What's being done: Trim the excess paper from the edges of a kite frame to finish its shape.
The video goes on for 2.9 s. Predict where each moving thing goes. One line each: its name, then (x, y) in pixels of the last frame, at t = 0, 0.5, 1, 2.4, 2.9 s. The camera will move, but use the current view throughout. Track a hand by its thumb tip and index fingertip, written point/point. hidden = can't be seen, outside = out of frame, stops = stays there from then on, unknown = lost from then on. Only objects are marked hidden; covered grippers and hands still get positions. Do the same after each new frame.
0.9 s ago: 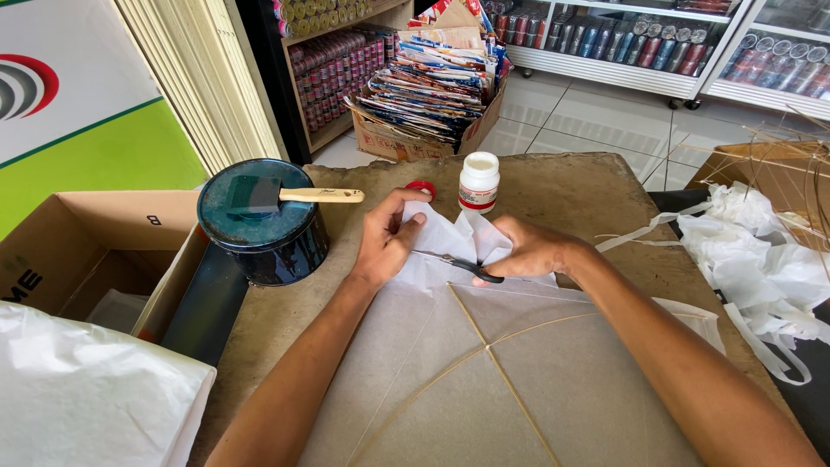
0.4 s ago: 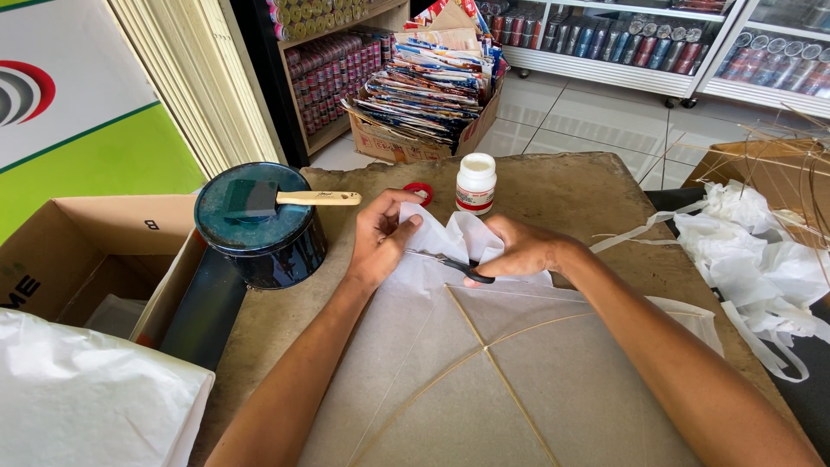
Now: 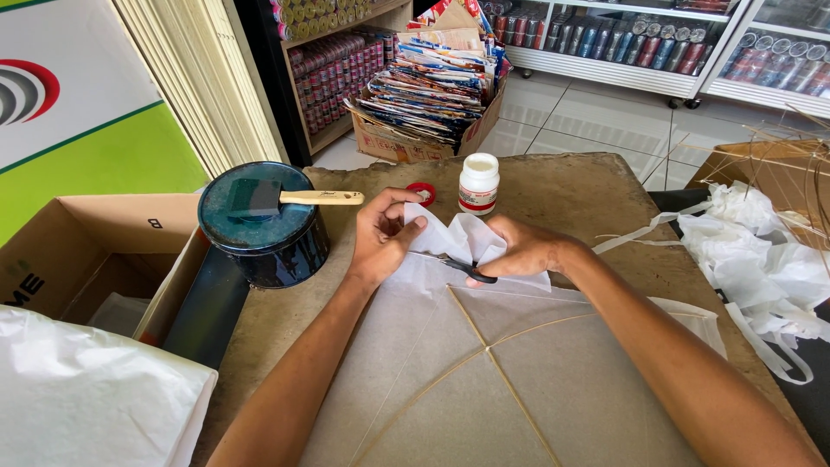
left hand: (427, 217)/(424, 193) (427, 222)/(425, 206) (431, 226)/(429, 213) (431, 226)/(426, 218) (431, 228)/(427, 220)
right hand: (460, 292)/(468, 255) (469, 289)/(477, 270) (465, 285)/(478, 268) (449, 286)/(463, 247) (454, 286)/(459, 268)

